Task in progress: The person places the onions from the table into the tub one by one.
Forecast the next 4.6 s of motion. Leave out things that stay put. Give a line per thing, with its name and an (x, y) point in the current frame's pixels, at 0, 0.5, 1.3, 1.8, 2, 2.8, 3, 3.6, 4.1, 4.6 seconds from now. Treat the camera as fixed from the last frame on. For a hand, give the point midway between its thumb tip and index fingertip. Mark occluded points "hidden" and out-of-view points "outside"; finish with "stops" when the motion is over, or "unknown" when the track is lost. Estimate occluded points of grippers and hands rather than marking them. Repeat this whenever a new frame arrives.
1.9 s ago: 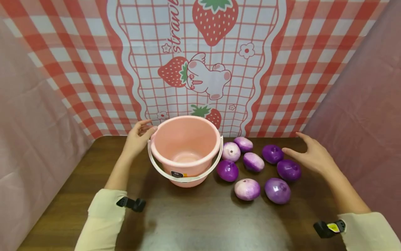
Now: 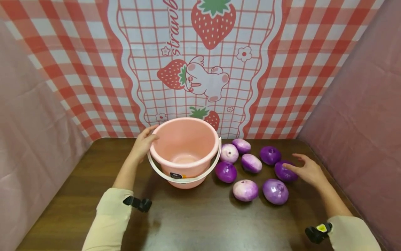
dark purple onion: (286, 172) (286, 172) (285, 171) (286, 167) (286, 164) (280, 151) (277, 146) (267, 138) (260, 135) (256, 132)
right hand: (291, 159) (289, 163) (286, 164) (286, 160) (287, 157) (282, 144) (278, 139) (268, 131) (262, 128) (257, 126)

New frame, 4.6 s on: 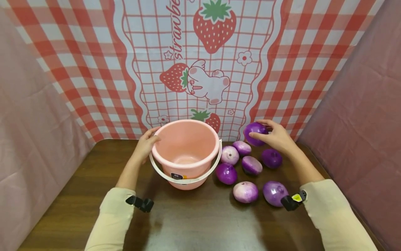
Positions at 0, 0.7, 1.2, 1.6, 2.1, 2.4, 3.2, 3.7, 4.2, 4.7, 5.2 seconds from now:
dark purple onion: (256, 134) (246, 131) (239, 129) (233, 129) (229, 129) (225, 129) (214, 128) (207, 129) (200, 132) (195, 133) (191, 135)
right hand: (257, 128) (246, 125) (239, 124) (233, 122) (229, 122) (226, 122) (214, 121) (207, 123) (200, 126) (195, 127) (192, 128)

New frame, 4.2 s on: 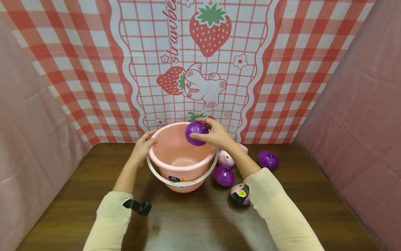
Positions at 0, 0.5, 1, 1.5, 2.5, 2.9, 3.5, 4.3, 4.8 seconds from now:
dark purple onion: (197, 133) (191, 135) (188, 137) (183, 140) (184, 143) (180, 163) stops
right hand: (197, 128) (192, 129) (189, 130) (182, 134) (183, 139) (183, 137) (185, 134) (194, 128) (204, 126)

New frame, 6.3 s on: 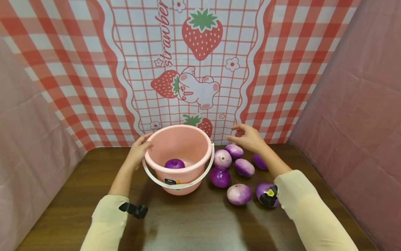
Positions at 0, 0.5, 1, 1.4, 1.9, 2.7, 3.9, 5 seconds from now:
right hand: (232, 133) (243, 136) (254, 139) (263, 145) (267, 151) (269, 157) (268, 159) (272, 157)

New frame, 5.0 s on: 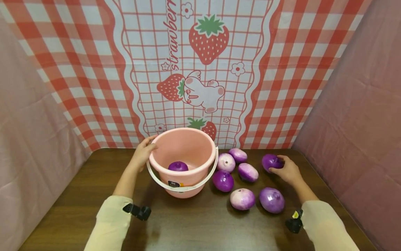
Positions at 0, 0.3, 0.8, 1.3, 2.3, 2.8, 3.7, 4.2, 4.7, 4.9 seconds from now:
dark purple onion: (272, 163) (273, 160) (275, 155) (273, 151) (268, 144) (265, 142) (259, 137) (254, 136) (249, 133) (247, 133)
right hand: (277, 162) (278, 158) (280, 154) (278, 150) (274, 143) (270, 141) (264, 136) (259, 135) (255, 133) (253, 132)

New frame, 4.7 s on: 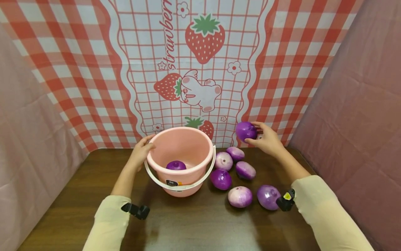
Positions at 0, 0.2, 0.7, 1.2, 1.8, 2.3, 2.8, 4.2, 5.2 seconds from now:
dark purple onion: (246, 132) (244, 132) (240, 131) (238, 129) (235, 128) (229, 127) (222, 127) (201, 129) (188, 134)
right hand: (252, 132) (250, 131) (246, 130) (244, 129) (241, 128) (235, 127) (228, 127) (208, 129) (195, 135)

